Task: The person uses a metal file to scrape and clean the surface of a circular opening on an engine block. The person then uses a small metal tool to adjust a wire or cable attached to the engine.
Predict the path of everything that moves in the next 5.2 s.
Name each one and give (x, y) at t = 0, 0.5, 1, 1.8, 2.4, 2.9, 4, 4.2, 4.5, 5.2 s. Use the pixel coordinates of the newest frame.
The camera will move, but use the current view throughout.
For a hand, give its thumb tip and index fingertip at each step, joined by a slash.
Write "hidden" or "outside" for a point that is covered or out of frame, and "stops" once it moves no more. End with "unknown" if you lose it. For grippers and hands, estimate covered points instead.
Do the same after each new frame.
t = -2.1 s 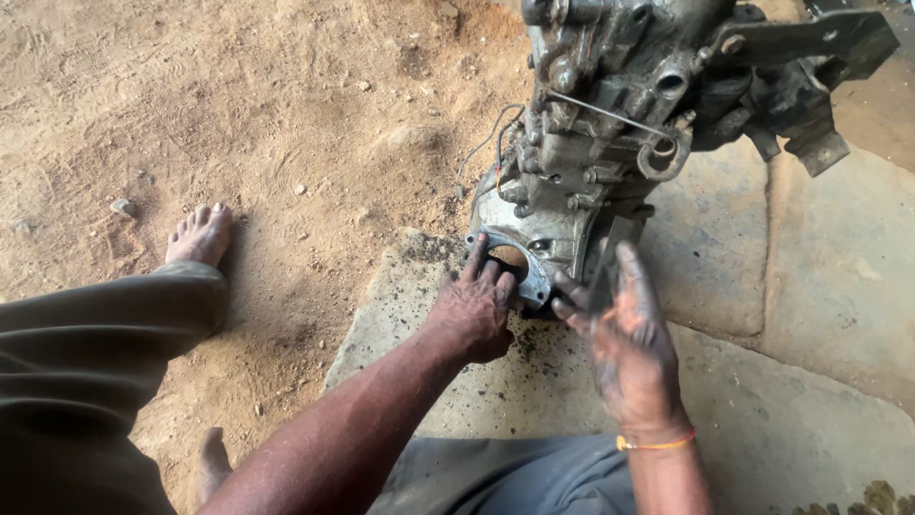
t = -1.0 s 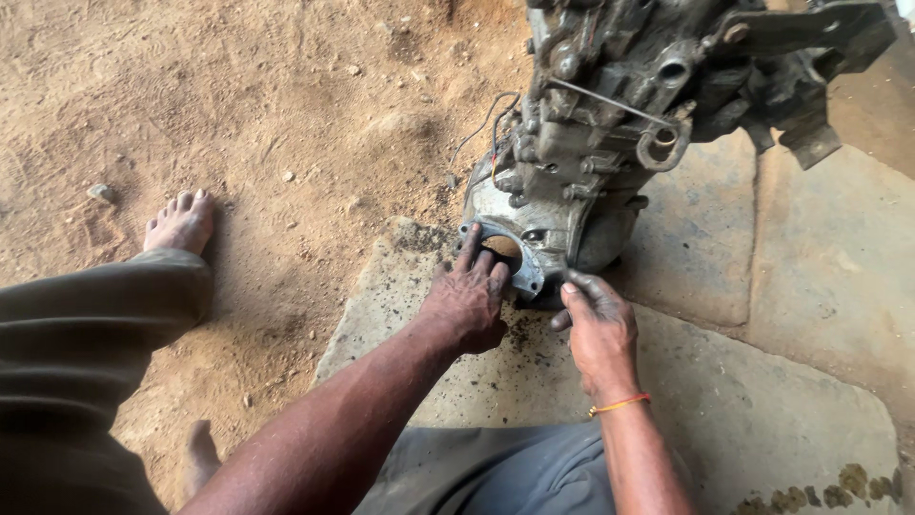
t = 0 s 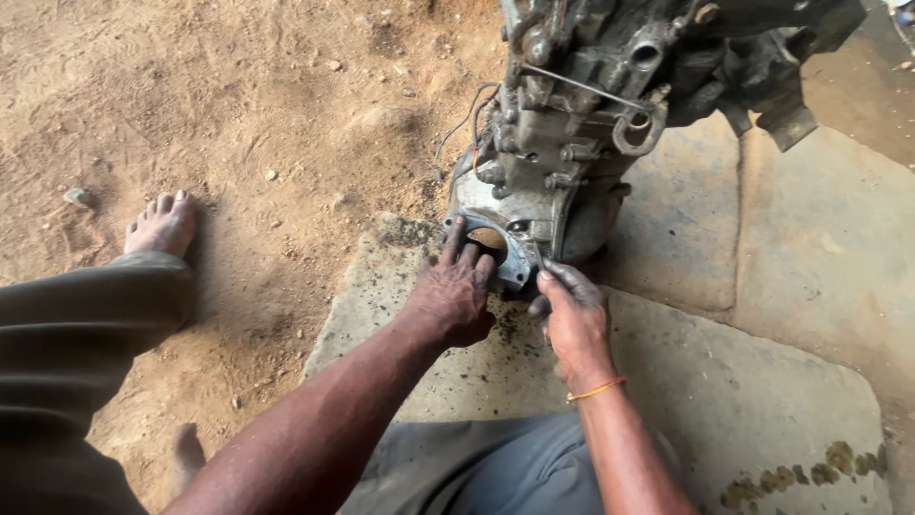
flat metal file: (548, 275) (554, 280) (563, 280) (561, 275) (522, 281) (532, 281) (557, 275) (523, 278) (539, 259) (542, 260)
right hand: (543, 276)/(539, 267) (553, 278)/(551, 266) (560, 285)/(559, 275) (558, 274)/(559, 261) (516, 289)/(514, 275) (523, 288)/(526, 279) (549, 276)/(553, 276) (515, 280)/(516, 274) (532, 263)/(532, 260) (538, 260)/(540, 260)

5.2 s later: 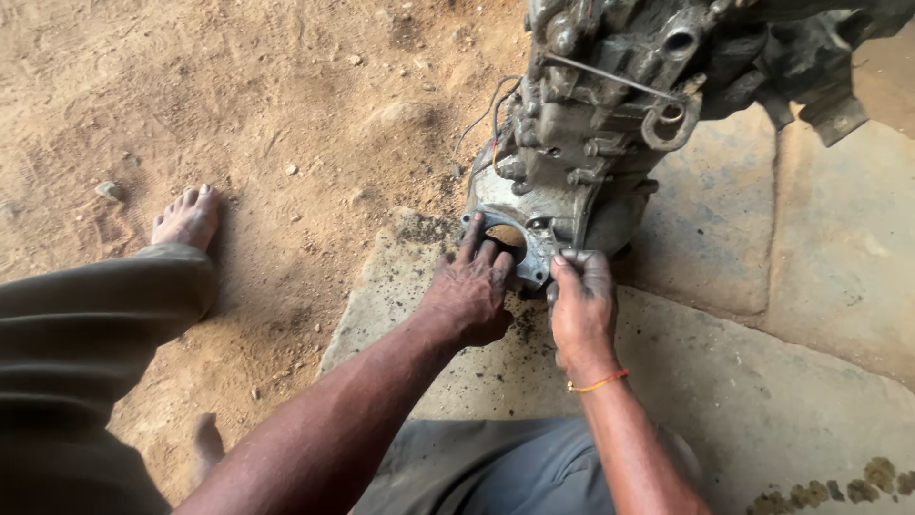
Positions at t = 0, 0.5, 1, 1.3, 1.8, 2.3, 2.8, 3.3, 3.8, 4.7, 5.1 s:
flat metal file: (560, 259) (557, 255) (558, 259) (554, 278) (559, 255) (560, 258) (564, 256) (559, 254) (545, 256) (533, 263) (537, 257)
left hand: (504, 296)/(501, 260) (502, 301)/(500, 262) (507, 308)/(498, 263) (510, 318)/(498, 264) (501, 301)/(499, 265) (509, 315)/(502, 265) (509, 310)/(500, 266) (509, 319)/(498, 265) (498, 293)/(497, 264) (502, 303)/(497, 266) (509, 316)/(497, 263)
right hand: (557, 259)/(559, 259) (553, 256)/(554, 256) (554, 257)/(547, 262) (557, 259)/(550, 262) (558, 255)/(557, 266) (559, 256)/(556, 268) (562, 259)/(561, 266) (555, 250)/(550, 255) (538, 265)/(547, 253) (523, 268)/(533, 258) (527, 263)/(537, 255)

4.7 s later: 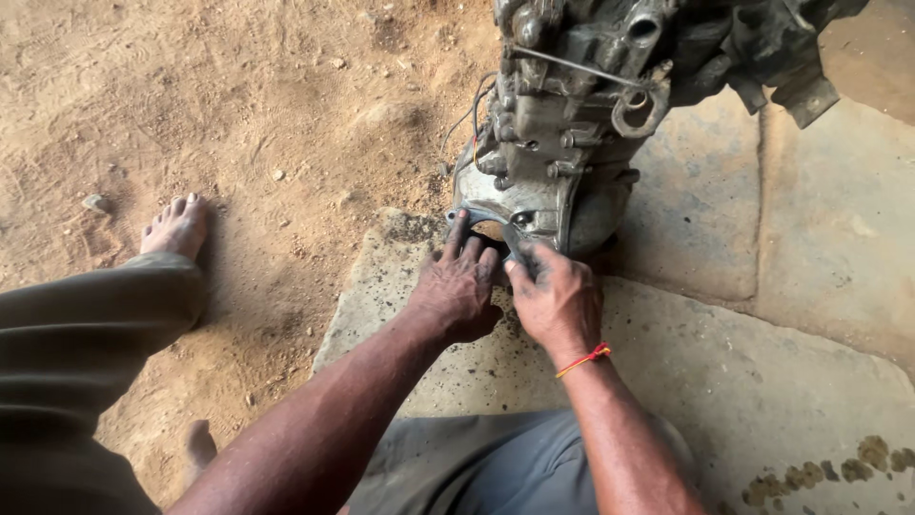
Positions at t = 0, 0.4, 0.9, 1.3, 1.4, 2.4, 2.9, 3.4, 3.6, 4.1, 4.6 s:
flat metal file: (520, 255) (524, 248) (524, 250) (524, 250) (525, 250) (534, 252) (535, 249) (548, 271) (549, 262) (536, 282) (534, 270)
right hand: (511, 260)/(521, 249) (514, 255)/(524, 246) (515, 258)/(525, 250) (515, 257)/(526, 250) (515, 257)/(526, 249) (531, 262)/(537, 253) (533, 262)/(539, 253) (533, 272)/(542, 266) (541, 268)/(551, 265) (532, 292)/(543, 285) (526, 282)/(538, 265)

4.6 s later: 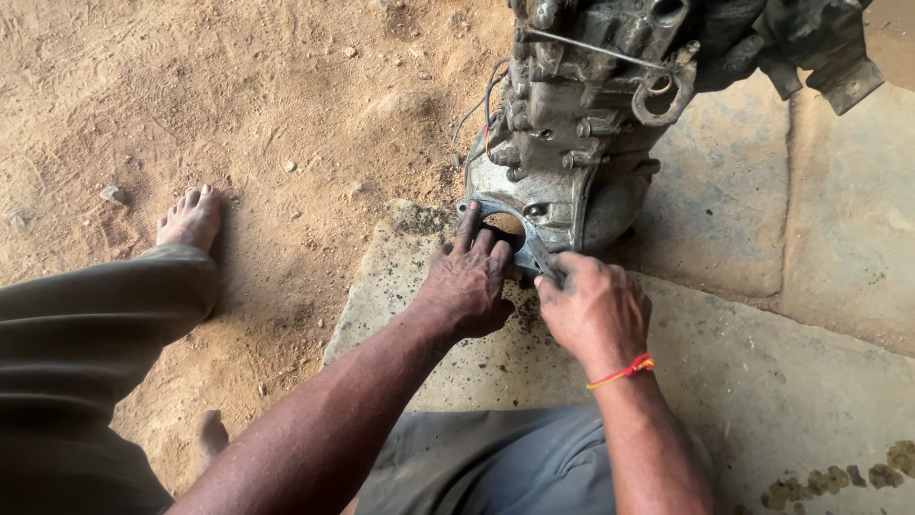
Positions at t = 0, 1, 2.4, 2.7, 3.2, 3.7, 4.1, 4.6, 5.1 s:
flat metal file: (548, 266) (548, 268) (538, 270) (578, 235) (547, 272) (564, 282) (583, 267) (580, 271) (622, 226)
grimy engine block: (605, 87) (605, 87) (605, 87) (605, 87) (605, 87) (605, 87) (605, 87) (605, 87) (603, 69)
left hand: (511, 303)/(501, 247) (504, 285)/(499, 255) (495, 266)/(499, 249) (504, 285)/(498, 256) (502, 280)/(502, 251) (500, 285)/(496, 255) (486, 308)/(472, 227) (491, 250)/(440, 176) outside
right hand: (539, 278)/(552, 261) (538, 266)/(548, 260) (528, 280)/(534, 271) (569, 246)/(585, 232) (533, 270)/(544, 265) (547, 281)/(548, 281) (572, 260)/(575, 258) (564, 261)/(568, 252) (587, 227)/(615, 227)

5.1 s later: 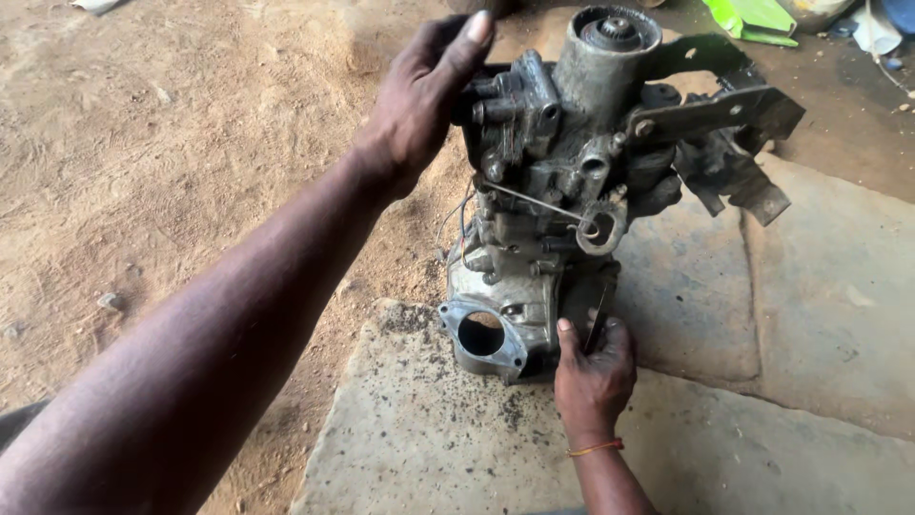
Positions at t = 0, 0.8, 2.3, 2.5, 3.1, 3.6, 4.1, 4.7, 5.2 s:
flat metal file: (598, 318) (596, 304) (592, 315) (574, 318) (576, 290) (544, 277) (549, 280) (554, 275) (561, 281)
grimy engine block: (558, 193) (568, 219) (553, 219) (559, 214) stops
left hand: (477, 34)/(469, 27) (560, 170)/(519, 146) (442, 204)/(411, 156) (493, 392)/(474, 310) (501, 420)/(499, 323) stops
right hand: (565, 320)/(592, 318) (572, 313)/(598, 299) (581, 324)/(592, 303) (559, 336)/(582, 305) (583, 307)/(592, 291) (555, 298)/(575, 282) (553, 298)/(566, 276) (537, 278)/(539, 263) (551, 287)/(555, 273)

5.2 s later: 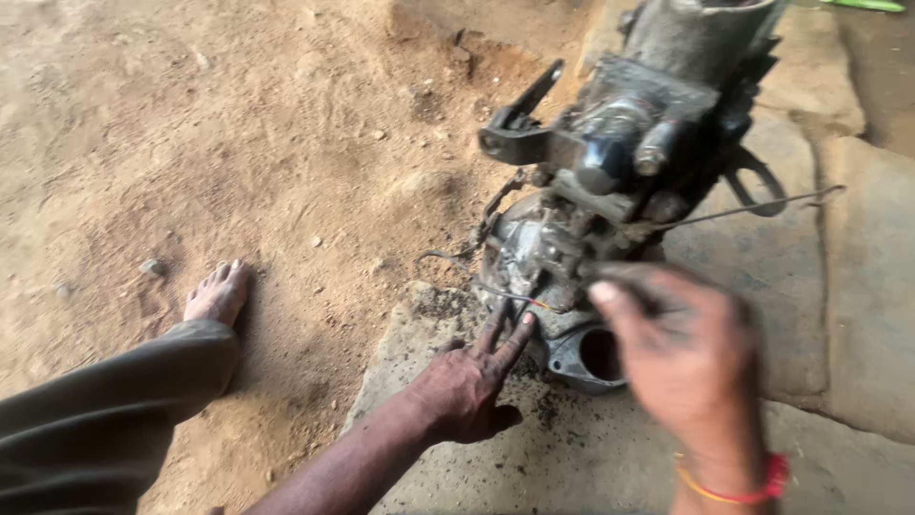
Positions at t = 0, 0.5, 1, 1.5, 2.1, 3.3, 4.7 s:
flat metal file: (612, 282) (618, 267) (607, 276) (580, 259) (518, 285) (514, 275) (527, 304)
left hand: (522, 416)/(529, 315) (526, 413)/(531, 316) (523, 413)/(532, 316) (524, 412)/(530, 312) (519, 297)/(531, 292) (525, 238)/(512, 272) (562, 266)/(553, 272)
right hand: (599, 289)/(604, 271) (603, 265)/(613, 259) (588, 278)/(595, 272) (578, 271)/(593, 269) (526, 313)/(523, 295) (578, 294)/(587, 296) (576, 289)/(589, 291)

